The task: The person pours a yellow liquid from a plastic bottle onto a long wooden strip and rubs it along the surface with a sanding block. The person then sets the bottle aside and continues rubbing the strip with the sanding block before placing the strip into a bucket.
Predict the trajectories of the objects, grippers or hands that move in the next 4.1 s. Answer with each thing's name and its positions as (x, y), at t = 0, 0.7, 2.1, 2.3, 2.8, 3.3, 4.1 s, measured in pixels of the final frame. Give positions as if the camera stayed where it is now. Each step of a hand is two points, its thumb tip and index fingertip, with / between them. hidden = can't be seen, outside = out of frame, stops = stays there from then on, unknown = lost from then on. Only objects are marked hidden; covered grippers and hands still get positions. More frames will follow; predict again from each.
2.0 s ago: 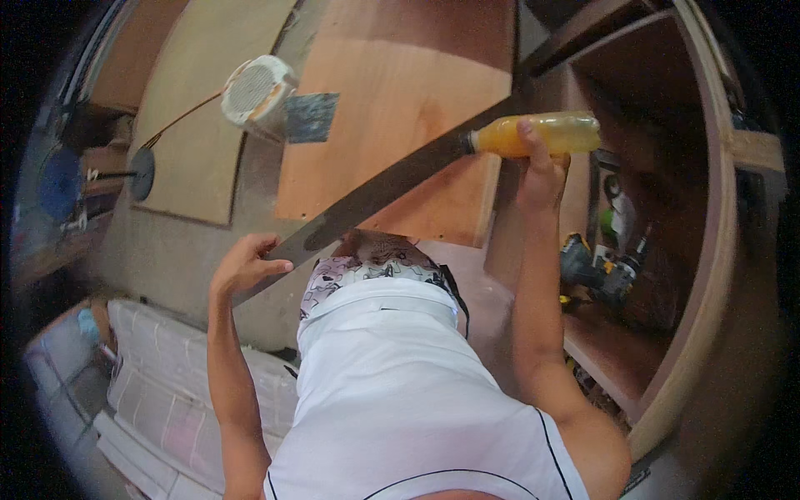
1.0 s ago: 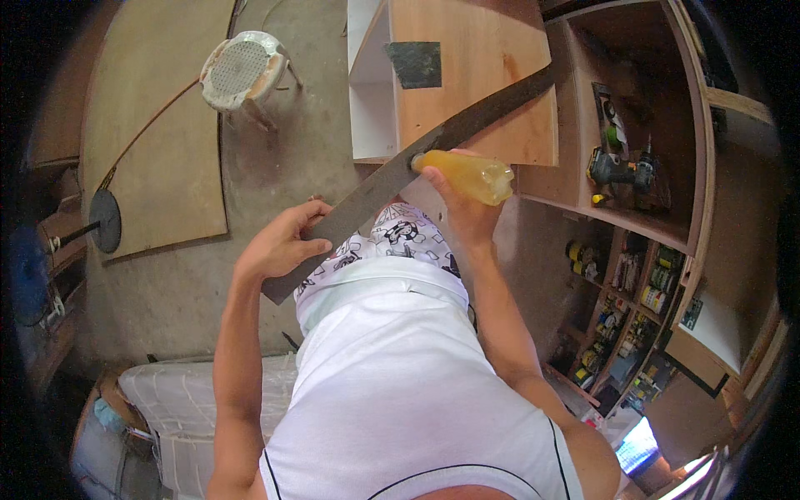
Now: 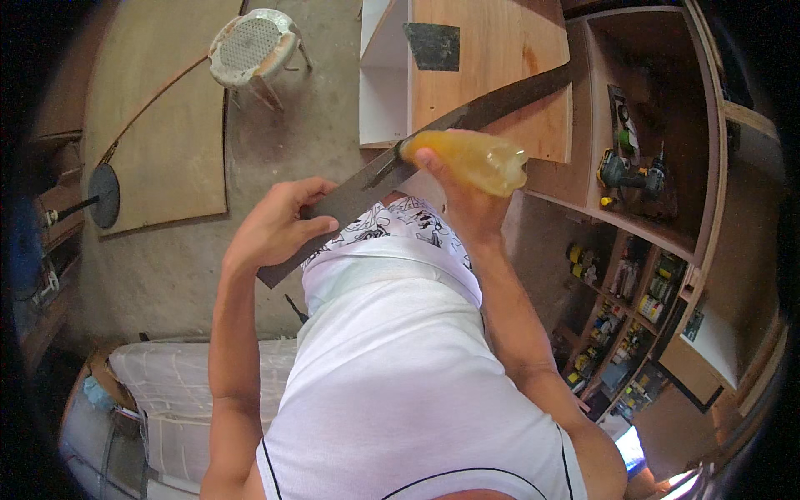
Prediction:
plastic bottle of yellow liquid: (466, 159) (414, 222) (462, 171) (436, 206) (449, 206) (465, 192) (498, 151)
long dark wooden strip: (400, 157) (409, 149) (396, 149) (399, 149) (403, 150) (403, 149) (414, 148)
right hand: (411, 173)/(415, 163) (368, 201)/(385, 183) (394, 186)/(417, 163) (385, 204)/(403, 183) (396, 209)/(406, 195) (407, 196)/(424, 180) (442, 156)/(459, 146)

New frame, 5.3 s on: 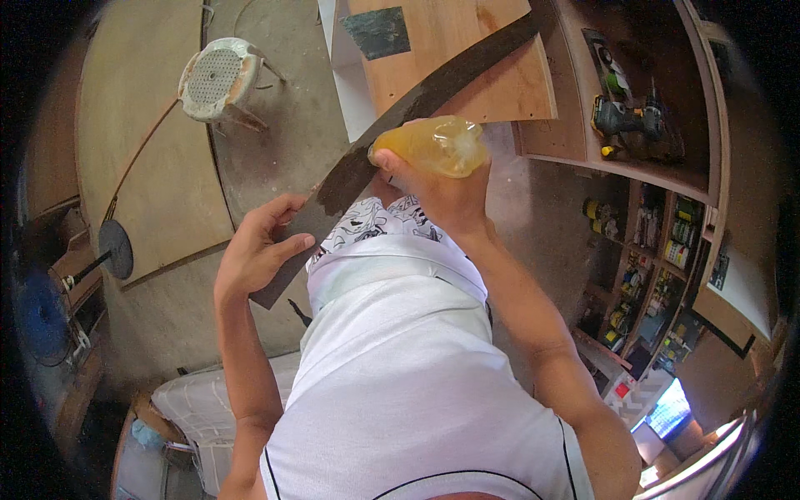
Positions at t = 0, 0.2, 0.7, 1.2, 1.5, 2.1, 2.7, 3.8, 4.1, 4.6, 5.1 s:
plastic bottle of yellow liquid: (430, 146) (463, 118) (461, 131) (459, 122) (495, 89) (477, 100) (428, 133) (399, 159) (400, 146) (396, 146) (488, 96)
long dark wooden strip: (374, 139) (378, 136) (376, 138) (386, 130) (396, 124) (395, 122) (376, 140) (374, 136) (368, 136) (367, 138) (383, 139)
right hand: (394, 145)/(411, 133) (406, 137)/(429, 116) (404, 148)/(423, 130) (412, 134)/(431, 123) (452, 86)/(478, 84) (429, 99)/(448, 96) (393, 138)/(401, 133) (361, 157)/(375, 147) (357, 154)/(373, 143) (348, 159)/(363, 151) (435, 76)/(457, 78)

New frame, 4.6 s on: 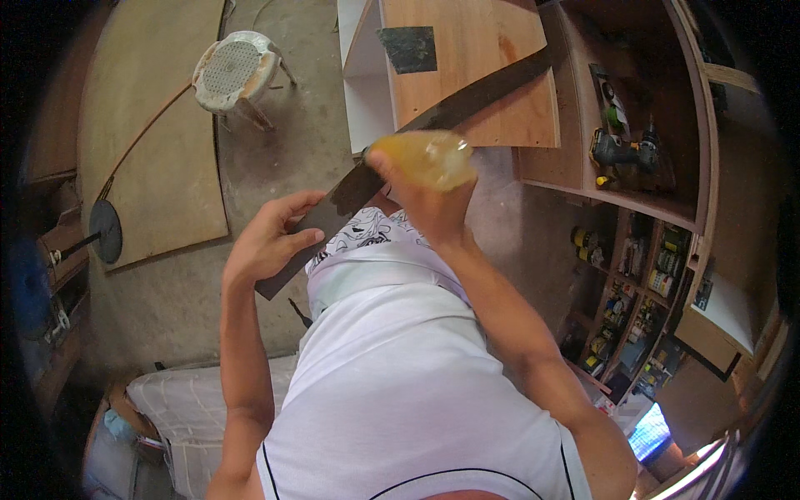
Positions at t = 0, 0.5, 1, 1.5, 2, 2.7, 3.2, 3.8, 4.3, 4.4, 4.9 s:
plastic bottle of yellow liquid: (422, 157) (514, 122) (442, 151) (451, 136) (459, 124) (452, 123) (525, 99) (478, 104) (458, 116) (452, 120) (441, 124)
long dark wooden strip: (390, 147) (405, 151) (392, 148) (391, 152) (399, 146) (398, 143) (416, 131) (413, 133) (404, 135) (398, 133) (394, 133)
left hand: (321, 236)/(329, 200) (320, 233)/(327, 197) (319, 236)/(328, 198) (318, 235)/(327, 196) (317, 238)/(322, 201) (306, 237)/(316, 198) (306, 235)/(314, 198) (303, 234)/(311, 198) (301, 231)/(307, 193) stops
right hand: (376, 164)/(391, 159) (470, 98)/(486, 102) (402, 139)/(418, 138) (413, 125)/(432, 124) (425, 117)/(438, 117) (421, 116)/(435, 116) (489, 84)/(501, 87) (439, 101)/(452, 106) (424, 115)/(441, 115) (419, 120)/(434, 117) (421, 120)/(433, 117)

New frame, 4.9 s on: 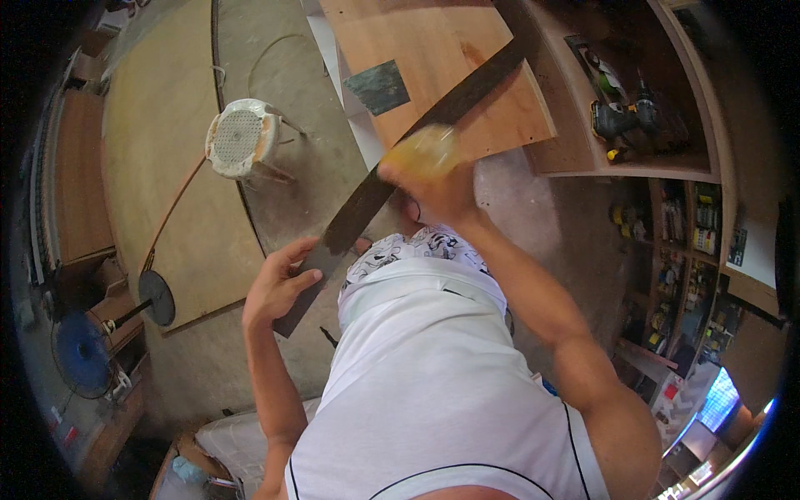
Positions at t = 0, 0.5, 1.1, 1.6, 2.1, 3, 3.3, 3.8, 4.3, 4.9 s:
plastic bottle of yellow liquid: (419, 155) (547, 128) (396, 227) (355, 331) (358, 327) (296, 311) (288, 336) (305, 329) (323, 300) (357, 246)
long dark wooden strip: (384, 172) (395, 162) (351, 197) (356, 231) (342, 247) (310, 239) (310, 237) (310, 233) (313, 231) (329, 214)
left hand: (320, 275)/(320, 240) (311, 275)/(309, 267) (269, 307)/(263, 299) (276, 349)/(289, 327) (276, 331)/(297, 308) (247, 315)/(270, 293) (246, 307)/(268, 285) (244, 308)/(262, 282) (244, 308)/(264, 283) (248, 313)/(263, 287)
right hand: (398, 158)/(410, 150) (558, 112)/(547, 109) (363, 239)/(375, 215) (322, 349)/(329, 329) (312, 340)/(320, 321) (268, 333)/(255, 328) (264, 327)/(255, 319) (268, 331)/(275, 315) (281, 305)/(297, 284) (312, 254)/(332, 240)

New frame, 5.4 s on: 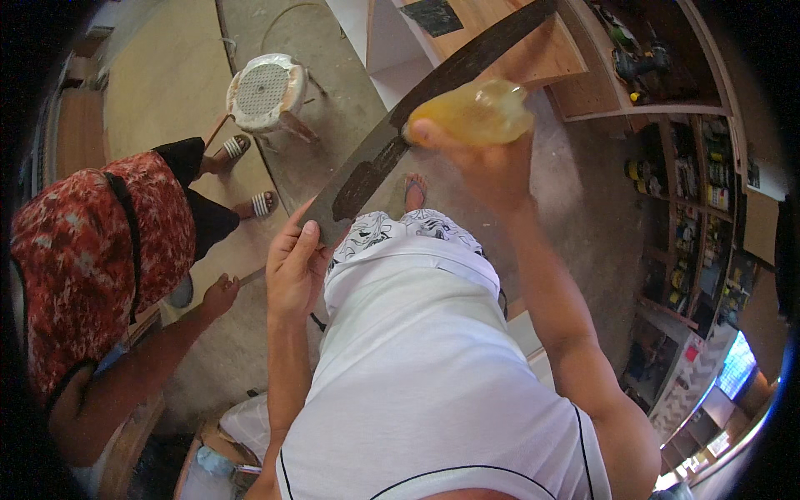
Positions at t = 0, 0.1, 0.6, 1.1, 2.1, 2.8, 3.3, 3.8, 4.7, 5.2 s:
plastic bottle of yellow liquid: (470, 116) (461, 145) (452, 138) (449, 132) (445, 114) (461, 110) (447, 98) (426, 123) (406, 145) (384, 169)
long dark wooden strip: (412, 105) (414, 108) (413, 110) (415, 111) (407, 109) (408, 111) (402, 125) (397, 114) (388, 118) (384, 122)
right hand: (411, 148)/(427, 128) (409, 162)/(429, 135) (407, 145)/(422, 134) (398, 155)/(399, 140) (385, 129)/(404, 123) (412, 129)/(431, 115) (395, 109)/(418, 108) (368, 149)/(387, 134) (354, 162)/(374, 155) (333, 183)/(347, 168)

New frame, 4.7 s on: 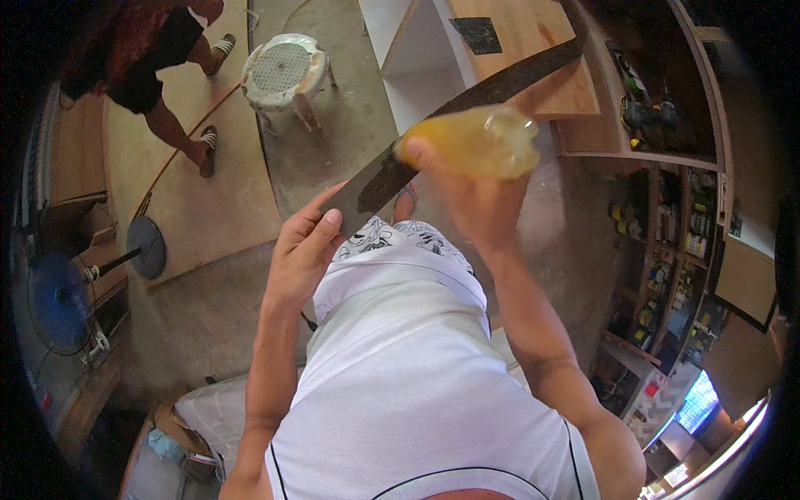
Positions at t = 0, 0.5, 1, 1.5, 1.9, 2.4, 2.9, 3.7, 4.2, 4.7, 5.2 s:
plastic bottle of yellow liquid: (471, 142) (451, 159) (455, 163) (505, 151) (579, 138) (502, 125) (483, 183) (410, 186) (400, 186) (400, 193) (439, 205)
long dark wooden strip: (442, 115) (439, 118) (443, 119) (462, 118) (458, 127) (447, 125) (445, 129) (419, 131) (410, 129) (412, 126) (401, 131)
left hand: (337, 209)/(355, 183) (333, 210)/(350, 185) (336, 211)/(354, 186) (333, 217)/(351, 194) (331, 216)/(349, 195) (331, 219)/(348, 198) (324, 207)/(348, 191) (313, 204)/(349, 194) (306, 204)/(341, 190) (303, 196)/(340, 184) (302, 197)/(334, 191)
right hand: (418, 146)/(434, 144) (396, 161)/(411, 150) (404, 156)/(421, 149) (443, 141)/(469, 135) (539, 103)/(552, 109) (463, 113)/(477, 117) (427, 186)/(452, 160) (350, 198)/(372, 178) (340, 204)/(364, 171) (340, 216)/(360, 183) (370, 212)/(402, 168)

